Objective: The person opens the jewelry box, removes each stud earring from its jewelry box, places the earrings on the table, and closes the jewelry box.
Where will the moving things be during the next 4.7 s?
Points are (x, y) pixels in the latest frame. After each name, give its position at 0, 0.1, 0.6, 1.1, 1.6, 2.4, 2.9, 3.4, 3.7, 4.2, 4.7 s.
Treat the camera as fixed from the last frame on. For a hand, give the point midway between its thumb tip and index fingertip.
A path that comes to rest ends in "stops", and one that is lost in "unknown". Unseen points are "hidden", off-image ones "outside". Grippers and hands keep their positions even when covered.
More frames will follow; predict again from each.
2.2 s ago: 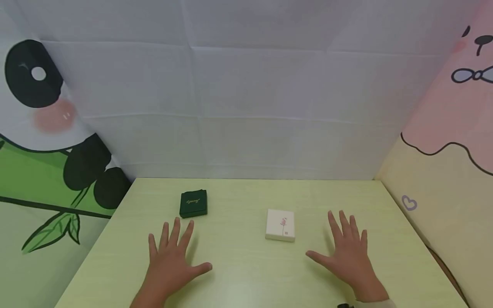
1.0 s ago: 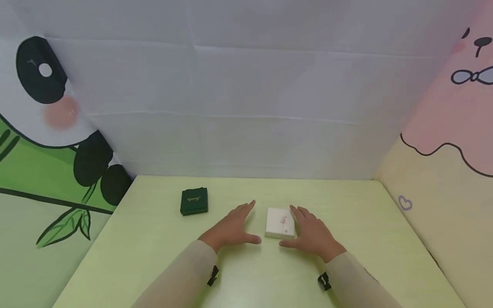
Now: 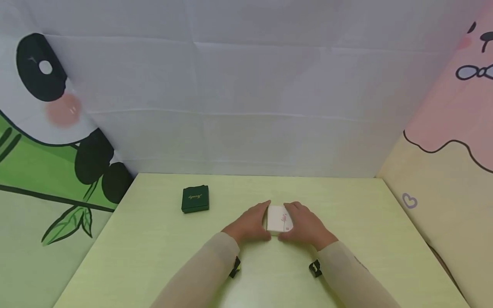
white jewelry box lid with pink flower print: (280, 218) (280, 218) (275, 222) (262, 226) (259, 227) (251, 238) (251, 239) (251, 239) (251, 239) (253, 233) (253, 233)
white jewelry box base with black insert: (277, 234) (277, 234) (271, 237) (258, 242) (255, 244) (245, 257) (244, 257) hidden hidden hidden hidden
left hand: (263, 217) (263, 218) (257, 221) (245, 226) (241, 227) (232, 237) (233, 237) (233, 237) (234, 237) (236, 232) (236, 232)
right hand: (275, 219) (275, 219) (269, 222) (257, 225) (253, 227) (244, 237) (243, 238) (242, 237) (242, 237) (245, 232) (244, 232)

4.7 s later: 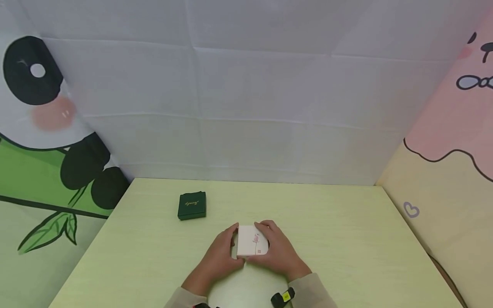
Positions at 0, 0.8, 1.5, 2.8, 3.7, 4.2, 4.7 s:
white jewelry box lid with pink flower print: (253, 240) (250, 240) (244, 249) (257, 245) (284, 219) stops
left hand: (235, 239) (233, 241) (226, 250) stops
right hand: (244, 239) (241, 239) (235, 247) (249, 242) (276, 218) stops

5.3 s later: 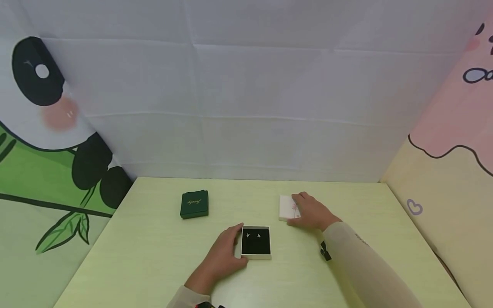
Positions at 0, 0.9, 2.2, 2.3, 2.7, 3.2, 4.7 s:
right hand: (283, 208) (280, 207) (251, 232) stops

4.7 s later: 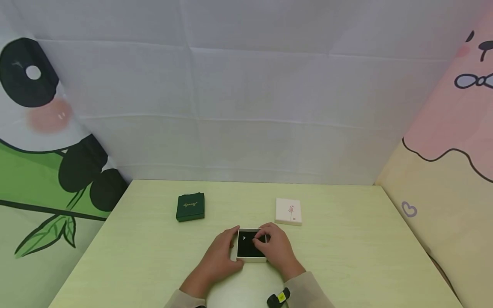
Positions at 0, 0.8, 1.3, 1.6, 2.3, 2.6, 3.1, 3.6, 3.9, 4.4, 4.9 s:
small silver stud earring: (254, 239) (257, 238) (262, 235) (273, 234) (295, 228) (295, 228) (296, 231) (295, 231) (294, 232) hidden hidden
right hand: (248, 239) (250, 239) (255, 236) (266, 235) (289, 228) (289, 231) (290, 232) (287, 232) (286, 232) (286, 229) (273, 229)

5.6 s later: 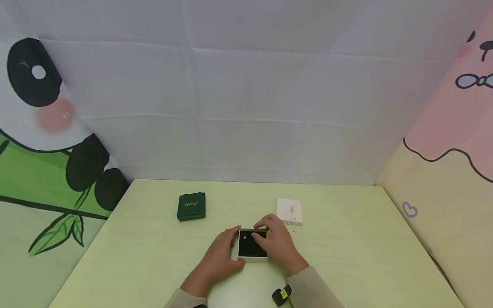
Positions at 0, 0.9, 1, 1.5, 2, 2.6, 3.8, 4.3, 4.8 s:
right hand: (247, 231) (238, 233) (237, 234) (236, 235) (236, 236) (237, 240) (237, 240) (239, 239) (243, 237)

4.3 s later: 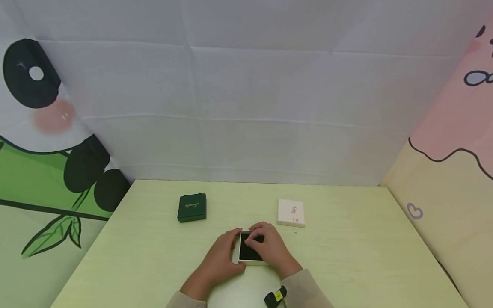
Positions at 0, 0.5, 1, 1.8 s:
small silver stud earring: (246, 240) (249, 238) (259, 233) (287, 221)
right hand: (240, 241) (243, 238) (253, 234) (281, 222)

